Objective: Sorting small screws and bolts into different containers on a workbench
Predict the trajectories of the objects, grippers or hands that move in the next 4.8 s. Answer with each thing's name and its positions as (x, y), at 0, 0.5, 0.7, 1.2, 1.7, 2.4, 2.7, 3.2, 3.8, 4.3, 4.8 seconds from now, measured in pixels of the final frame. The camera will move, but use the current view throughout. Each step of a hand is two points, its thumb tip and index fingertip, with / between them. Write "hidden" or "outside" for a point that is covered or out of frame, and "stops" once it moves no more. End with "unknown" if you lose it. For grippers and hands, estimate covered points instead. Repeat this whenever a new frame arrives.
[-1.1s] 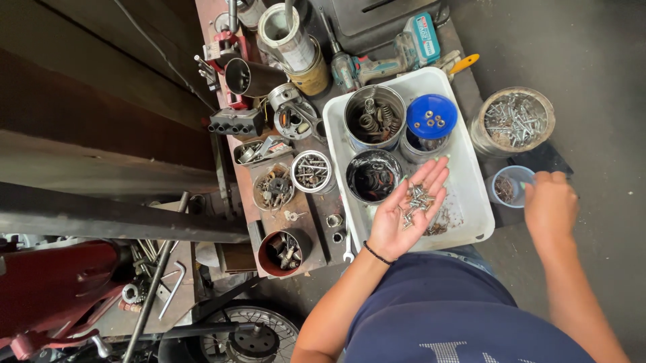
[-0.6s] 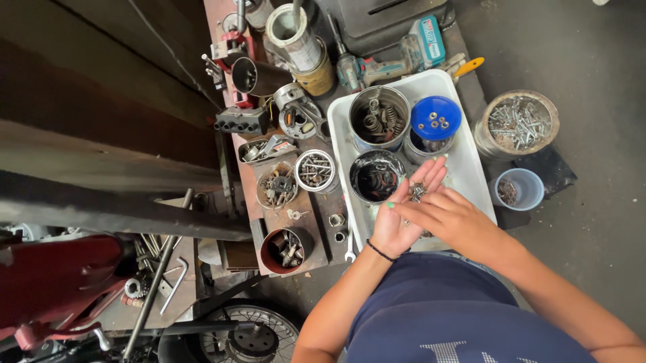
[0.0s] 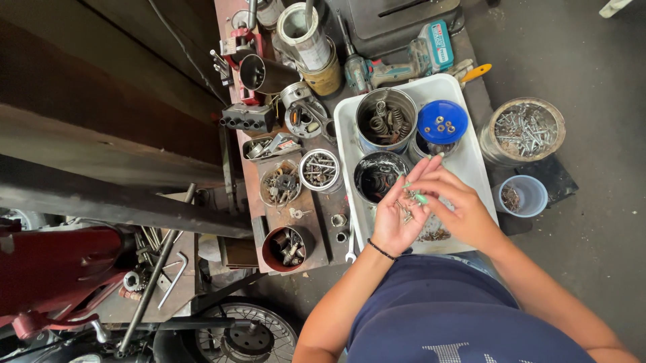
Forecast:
handful of small screws and bolts: (409, 203) (417, 198) (416, 197) (420, 195) (420, 197) (423, 202) (426, 208) stops
left hand: (404, 178)/(426, 161) (408, 177)/(433, 159) (406, 176)/(430, 159) (409, 175)/(436, 158) (408, 176)/(434, 159) (417, 179)/(440, 164) (417, 184)/(429, 183) (424, 183)/(447, 175) (414, 182)/(444, 169) stops
right hand: (423, 196)/(409, 184) (432, 189)/(428, 182) (432, 188)/(430, 182) (521, 165)/(519, 159) (530, 193)/(525, 184) (443, 192)/(431, 182) (436, 195)/(424, 180) (445, 201)/(442, 189) (522, 201)/(533, 171) (441, 213)/(439, 203) (439, 206)/(439, 193)

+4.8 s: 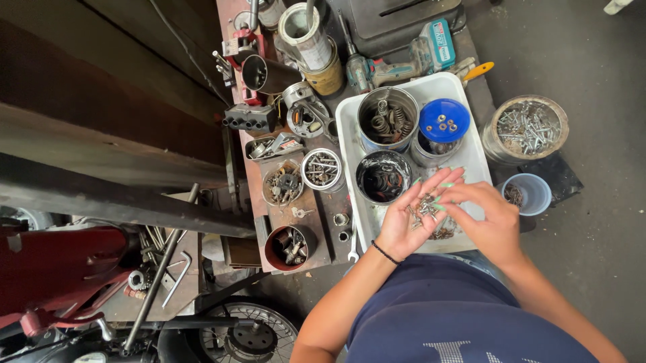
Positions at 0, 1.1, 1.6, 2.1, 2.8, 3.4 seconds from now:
handful of small screws and bolts: (425, 208) (272, 236) (275, 222) (276, 220) (282, 218) (433, 194)
left hand: (420, 181)/(446, 168) (250, 226)/(255, 200) (247, 209)/(251, 188) (252, 212)/(253, 189) (258, 210)/(260, 187) (397, 173)/(407, 138)
right hand: (441, 204)/(441, 191) (276, 168)/(270, 156) (265, 215)/(248, 205) (258, 181)/(252, 161) (277, 168)/(270, 162) (462, 158)/(429, 140)

